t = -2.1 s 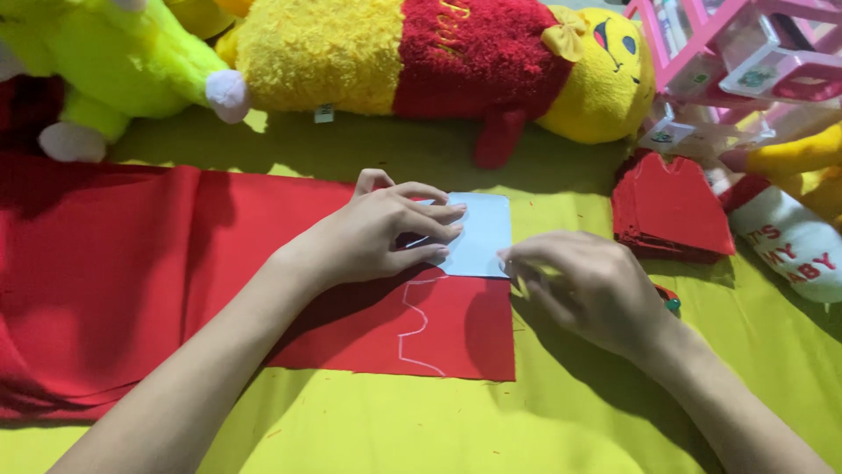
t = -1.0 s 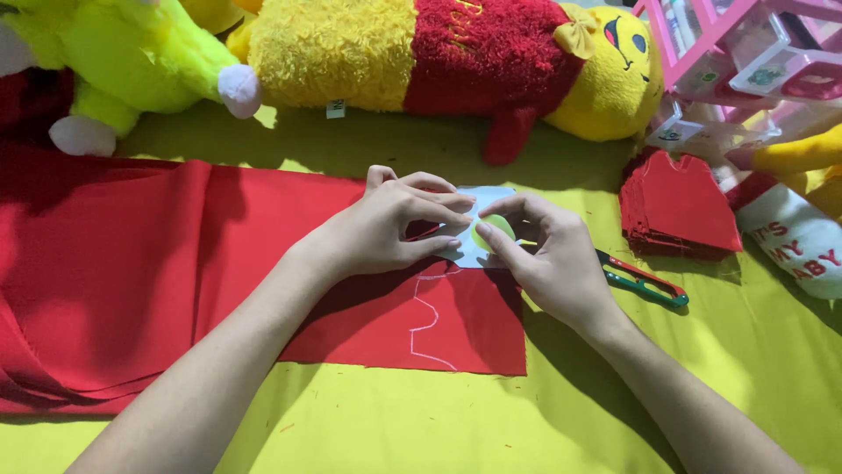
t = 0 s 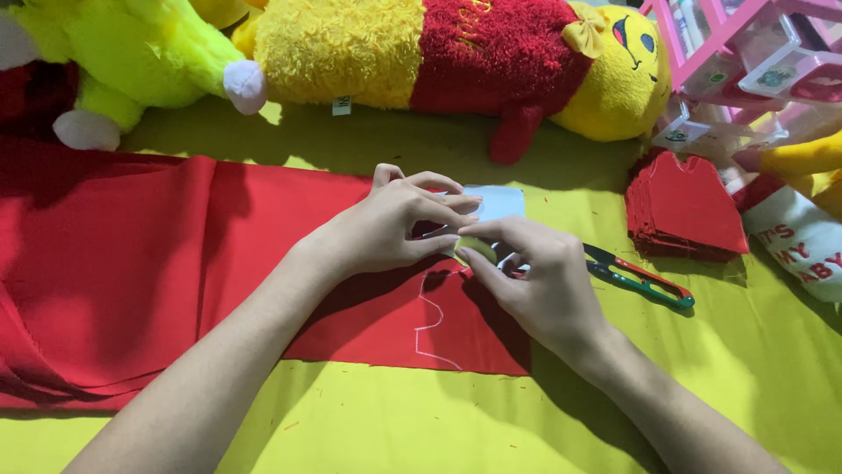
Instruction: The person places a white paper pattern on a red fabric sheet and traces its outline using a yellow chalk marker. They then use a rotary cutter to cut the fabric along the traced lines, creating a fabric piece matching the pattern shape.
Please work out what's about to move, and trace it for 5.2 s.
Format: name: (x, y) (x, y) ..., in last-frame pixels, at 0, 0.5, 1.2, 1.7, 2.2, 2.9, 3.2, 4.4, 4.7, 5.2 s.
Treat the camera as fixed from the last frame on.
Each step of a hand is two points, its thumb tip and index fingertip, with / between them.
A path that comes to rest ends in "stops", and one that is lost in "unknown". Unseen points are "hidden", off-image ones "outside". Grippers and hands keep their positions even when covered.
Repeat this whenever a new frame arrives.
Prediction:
yellow tailor's chalk: (475, 250) (470, 258) (456, 255) (475, 234) (492, 216) (513, 204) (505, 220) (506, 209) (449, 213) (434, 224)
white paper pattern: (489, 217) (489, 217) (489, 217) (489, 217) (489, 217) (475, 227) stops
left hand: (457, 239)/(466, 242) (459, 233)/(470, 237) (460, 237)/(472, 234) (450, 235)/(463, 233) (464, 240)/(458, 242) (516, 293)/(485, 229) (537, 300)/(499, 232) (556, 314)/(496, 245) (544, 322)/(494, 265) (545, 335)/(489, 268)
right hand: (464, 251)/(461, 224) (456, 255)/(454, 243) (438, 256)/(434, 250) (422, 252)/(414, 236) (487, 207)/(490, 202) (523, 188)/(522, 191) (506, 214)/(517, 206) (498, 219)/(505, 205) (459, 223)/(446, 210) (431, 225)/(433, 219)

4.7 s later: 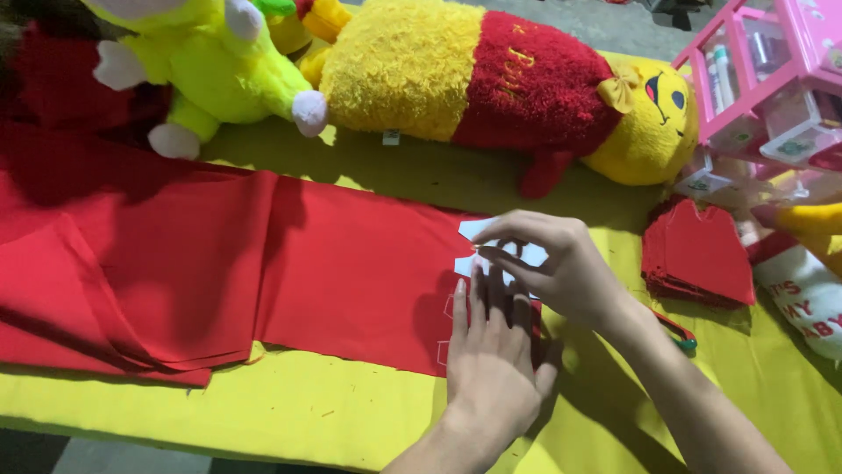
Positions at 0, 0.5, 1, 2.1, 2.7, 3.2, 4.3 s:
yellow tailor's chalk: (479, 248) (464, 255) (471, 248) (473, 255) (470, 253) (459, 250) (462, 253)
left hand: (553, 349)/(513, 290) (553, 360)/(508, 293) (554, 359)/(505, 331) (549, 360)/(515, 299) (550, 354)/(518, 284) (555, 341)/(501, 274) (551, 344)/(507, 280)
right hand: (487, 258)/(477, 245) (462, 256)/(464, 251) (466, 258)/(469, 247) (470, 253)/(477, 250) (464, 261)/(468, 250) (460, 257)/(450, 239) (456, 254)/(455, 253)

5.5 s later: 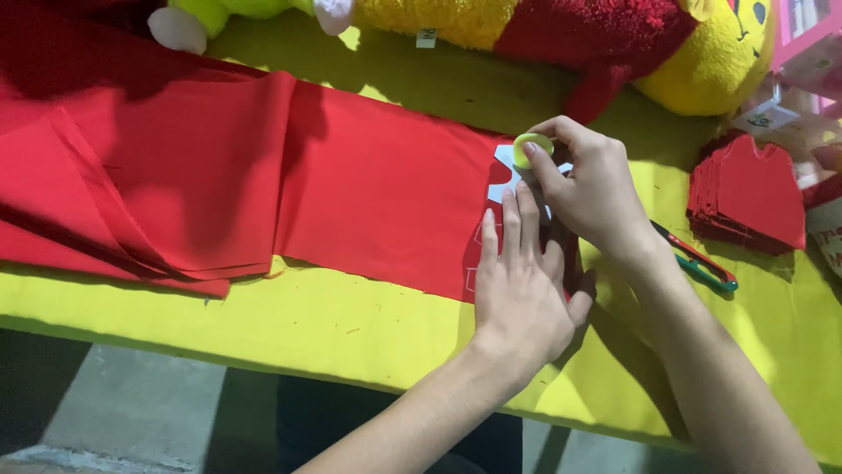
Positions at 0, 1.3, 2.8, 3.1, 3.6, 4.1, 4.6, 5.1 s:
yellow tailor's chalk: (531, 149) (493, 143) hidden (511, 167) stops
left hand: (585, 279)/(542, 236) (597, 281)/(542, 226) (593, 276)/(553, 200) stops
right hand: (525, 146)/(525, 148) (490, 142)/(483, 138) (508, 185)/(495, 177) (515, 183)/(494, 170) (542, 164)/(488, 165) (529, 184)/(488, 176) (535, 198)/(531, 201) (550, 193)/(543, 201)

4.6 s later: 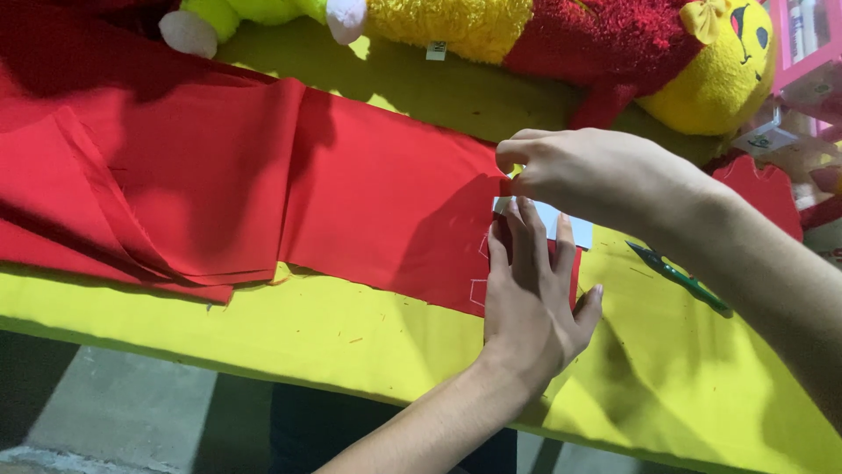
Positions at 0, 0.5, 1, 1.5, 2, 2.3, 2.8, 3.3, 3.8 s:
yellow tailor's chalk: (516, 171) (517, 172) (513, 184) (508, 197) (492, 184) (533, 136) (537, 146) (530, 150) (501, 154)
right hand: (544, 208)/(540, 211) (559, 204)/(552, 211) (551, 209)/(538, 210) (522, 199)/(515, 212) (496, 187)/(481, 184) (537, 144)/(526, 135) (543, 142)/(530, 139) (533, 145)/(525, 150) (507, 151)/(496, 154)

